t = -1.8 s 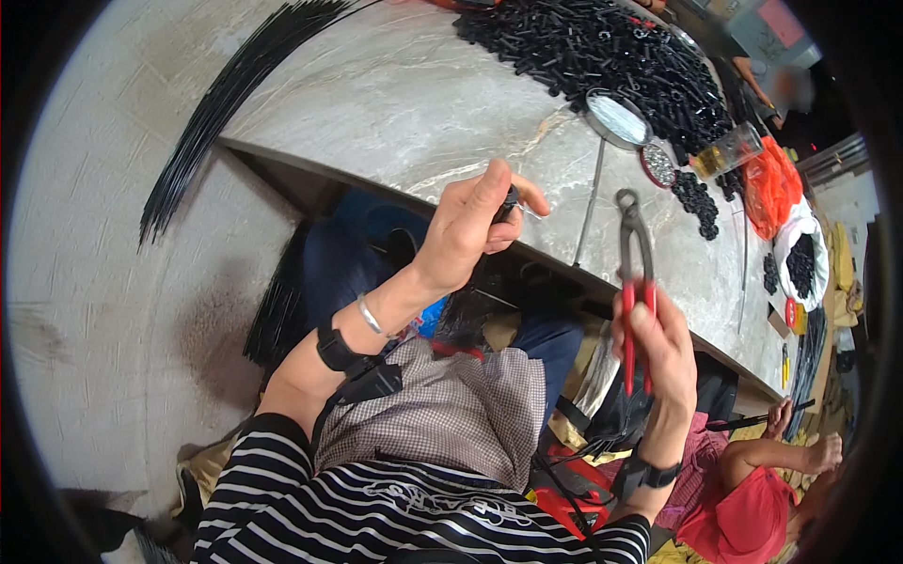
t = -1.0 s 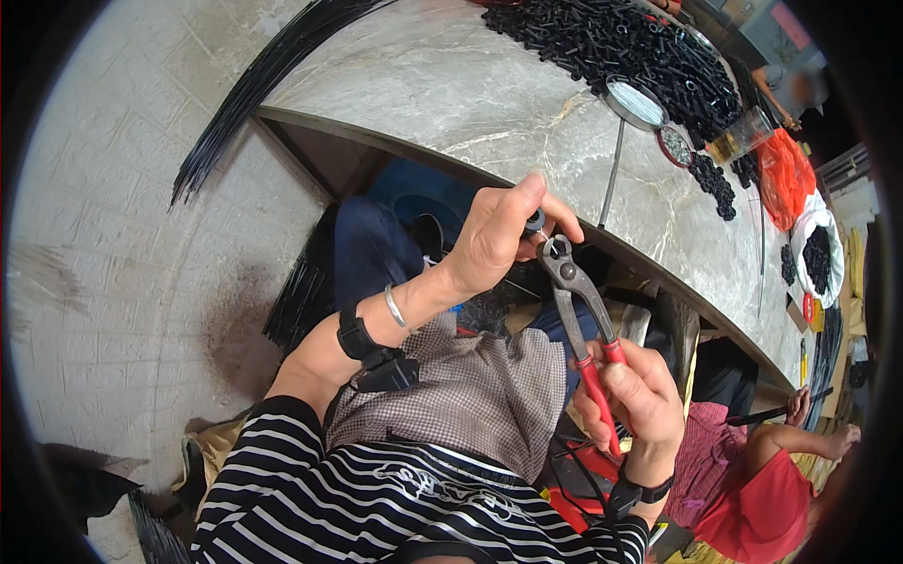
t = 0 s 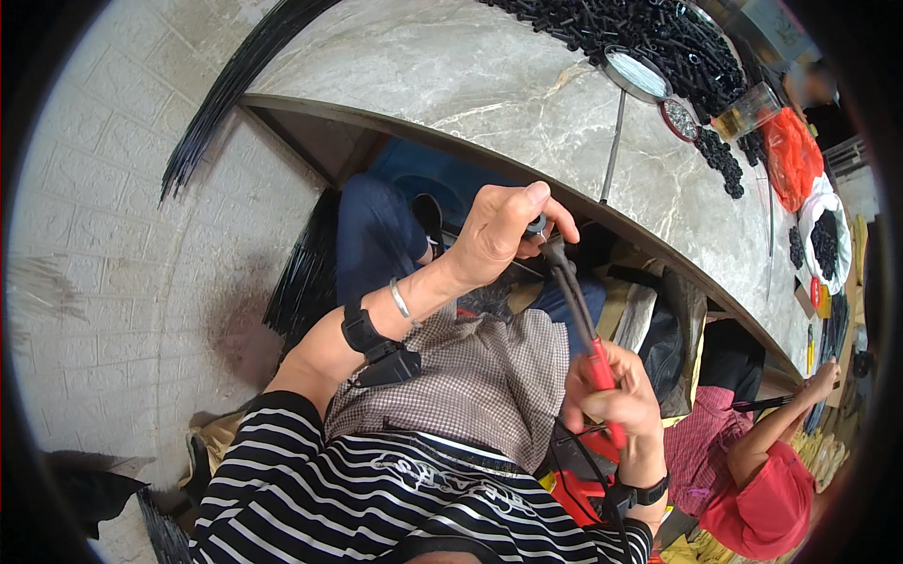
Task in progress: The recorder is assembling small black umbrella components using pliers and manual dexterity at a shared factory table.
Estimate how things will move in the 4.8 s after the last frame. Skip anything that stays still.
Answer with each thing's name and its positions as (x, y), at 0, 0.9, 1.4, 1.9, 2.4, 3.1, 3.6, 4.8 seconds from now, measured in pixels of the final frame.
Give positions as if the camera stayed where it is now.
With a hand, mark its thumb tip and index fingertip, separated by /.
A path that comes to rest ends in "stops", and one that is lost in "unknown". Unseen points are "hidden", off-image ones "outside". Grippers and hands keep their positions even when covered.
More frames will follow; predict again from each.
red-handled pliers: (587, 333) (583, 318) (591, 334) (591, 340) (579, 314) (577, 308) (577, 307) (672, 212)
umbrella rib assembly with black plastic hub: (533, 227) (539, 233) (535, 238) (543, 255) (545, 238) (543, 238) (538, 237) (534, 183)
left hand: (537, 183)/(565, 239) (547, 195)/(570, 247) (547, 199)/(564, 257) (562, 217)/(578, 277) (557, 199)/(579, 251) (551, 196)/(573, 255) (544, 192)/(571, 253) (519, 175)/(541, 185)
right hand: (590, 403)/(591, 385) (588, 364)/(596, 332) (612, 386)/(585, 382) (617, 403)/(590, 390) (586, 360)/(598, 330) (578, 350)/(588, 320) (579, 343)/(587, 320) (685, 195)/(693, 179)

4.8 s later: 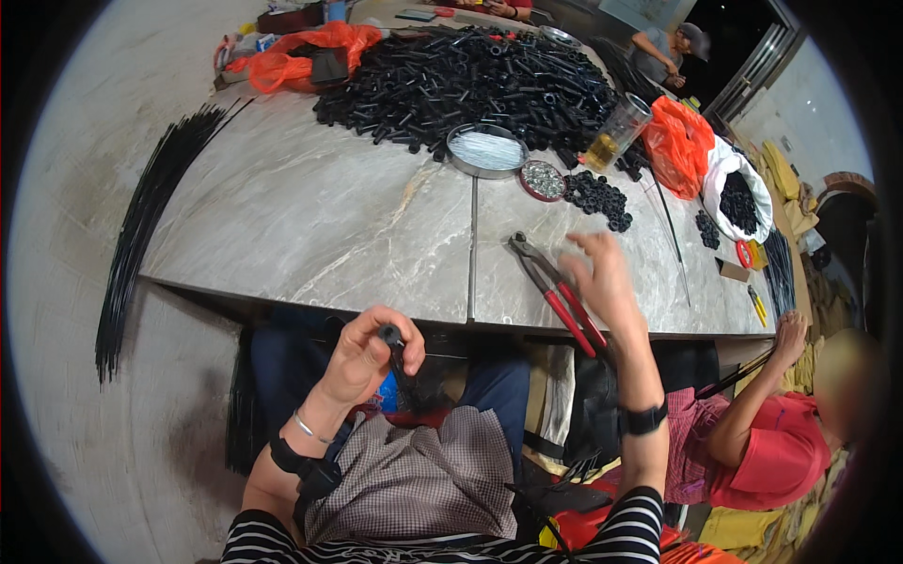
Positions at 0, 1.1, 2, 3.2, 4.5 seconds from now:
umbrella rib assembly with black plastic hub: (392, 343) (399, 355) (397, 379) hidden (433, 410)
small silver metal fastener: hidden (556, 187) (585, 216) (446, 397) (448, 410)
left hand: (372, 347)/(403, 335) (393, 365)/(415, 354) (394, 393)/(416, 376) unknown
right hand: (568, 259)/(573, 238) (559, 189)/(563, 185) (600, 216)/(586, 210) (455, 406)/(448, 396) (454, 417)/(447, 409)

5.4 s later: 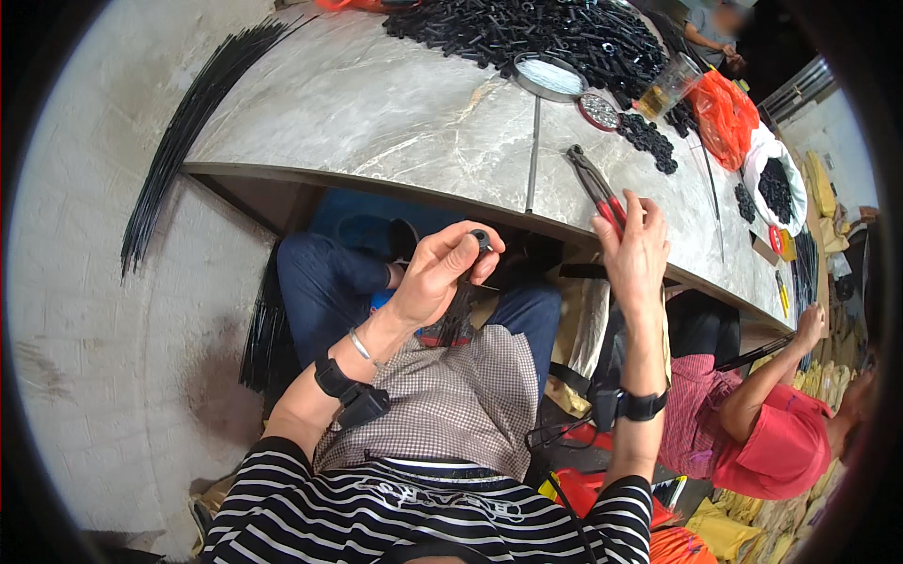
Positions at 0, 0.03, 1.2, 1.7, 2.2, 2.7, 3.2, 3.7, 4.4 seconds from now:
red-handled pliers: (601, 197) (600, 196) (509, 334) (507, 334) (523, 333) (512, 292) (603, 205) (610, 212) (610, 212)
umbrella rib assembly with black plastic hub: (476, 254) (473, 250) (453, 263) (452, 266) (461, 263) (445, 248) (532, 266) (623, 288) hidden
left hand: (469, 243)/(502, 247) (469, 237)/(500, 245) (453, 223)/(485, 262) (452, 226)/(486, 259) (456, 227)/(488, 261) (447, 203)/(490, 221) (476, 207)/(500, 249) (558, 321)/(553, 278) (548, 114)/(522, 72)
right hand: (598, 224)/(626, 197) (603, 222)/(627, 197) (539, 358)/(509, 345) (533, 362)/(505, 345) (545, 359)/(523, 354) (534, 339)/(532, 316) (568, 251)/(580, 214) (704, 278)/(691, 246) (336, 428)/(322, 420)

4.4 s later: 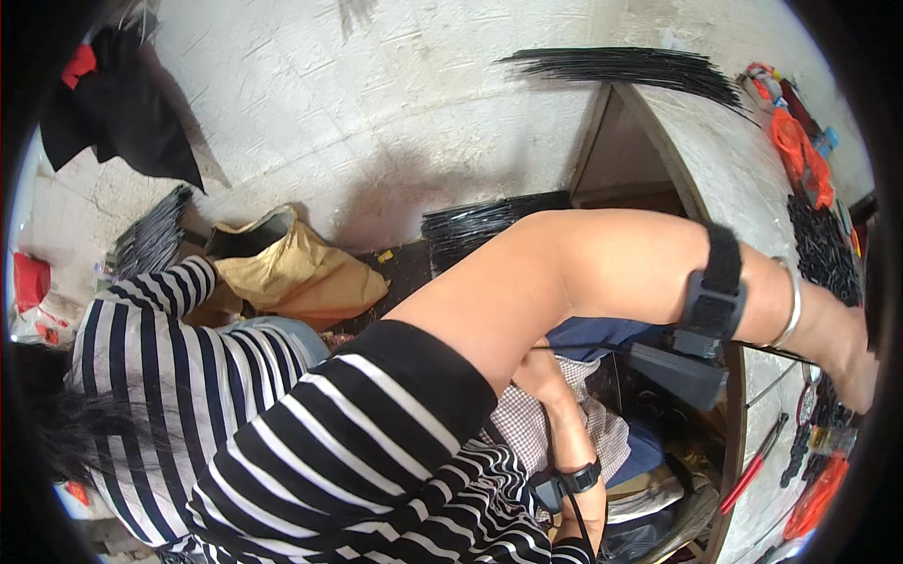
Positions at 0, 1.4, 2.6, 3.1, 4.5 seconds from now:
left hand: (835, 381)/(840, 350) (485, 220)/(484, 202) (604, 86)/(611, 78) (634, 130)/(632, 111) (636, 119)/(634, 102)
right hand: (495, 345)/(494, 327) (515, 368)/(515, 326) (614, 428)/(618, 411) (675, 378)/(672, 357) (646, 141)/(638, 148)

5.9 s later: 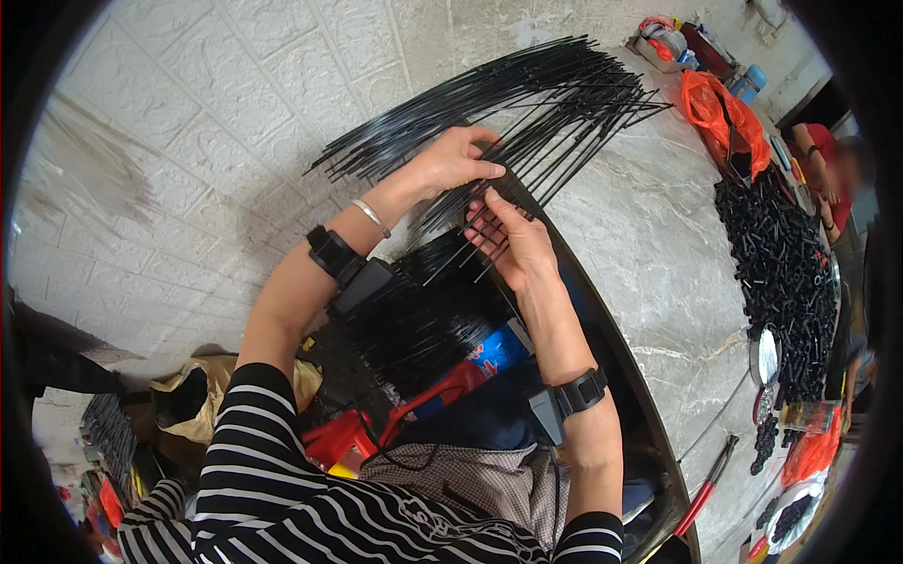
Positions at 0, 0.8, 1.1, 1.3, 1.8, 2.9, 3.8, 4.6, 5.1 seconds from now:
small bunch of thin black umbrella ribs: (533, 162) (577, 185) (611, 191) (678, 234) (760, 362) (825, 327) (830, 307) (735, 451) (727, 495)
left hand: (500, 172)/(497, 144) (485, 135)/(492, 116) (532, 100)/(546, 80) (549, 96)/(564, 79) (701, 253)/(688, 252) unknown
right hand: (491, 192)/(486, 196) (538, 216)/(522, 220) (580, 242)/(563, 241) (656, 309)/(628, 297) (711, 395)/(698, 388) (789, 360)/(786, 351) (728, 377)/(717, 367) (645, 547)/(639, 532) outside

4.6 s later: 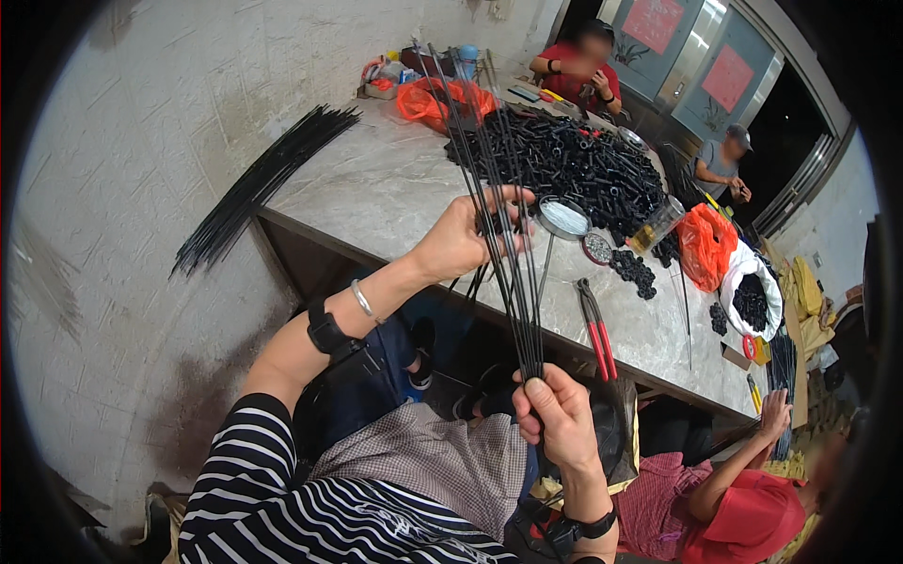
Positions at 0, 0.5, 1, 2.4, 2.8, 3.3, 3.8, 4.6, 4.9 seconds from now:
small bunch of thin black umbrella ribs: (511, 254) (536, 279) (507, 307) (488, 283) (493, 278) (486, 277) (481, 276) (468, 258) (492, 265)
left hand: (529, 246)/(529, 201) (558, 332)/(569, 325) (506, 291)/(540, 265) (476, 335)/(479, 325) (478, 326)/(488, 331) (480, 326)/(492, 327) (472, 325)/(494, 330) (452, 321)/(488, 325) (482, 315)/(515, 320)
right hand: (534, 380)/(517, 375) (551, 433)/(532, 427) (489, 378)/(480, 374) (460, 344)/(456, 342) (541, 292)/(539, 294) (506, 259)/(504, 249) (492, 268)/(488, 249) (687, 351)/(689, 364) (793, 418)/(800, 418)

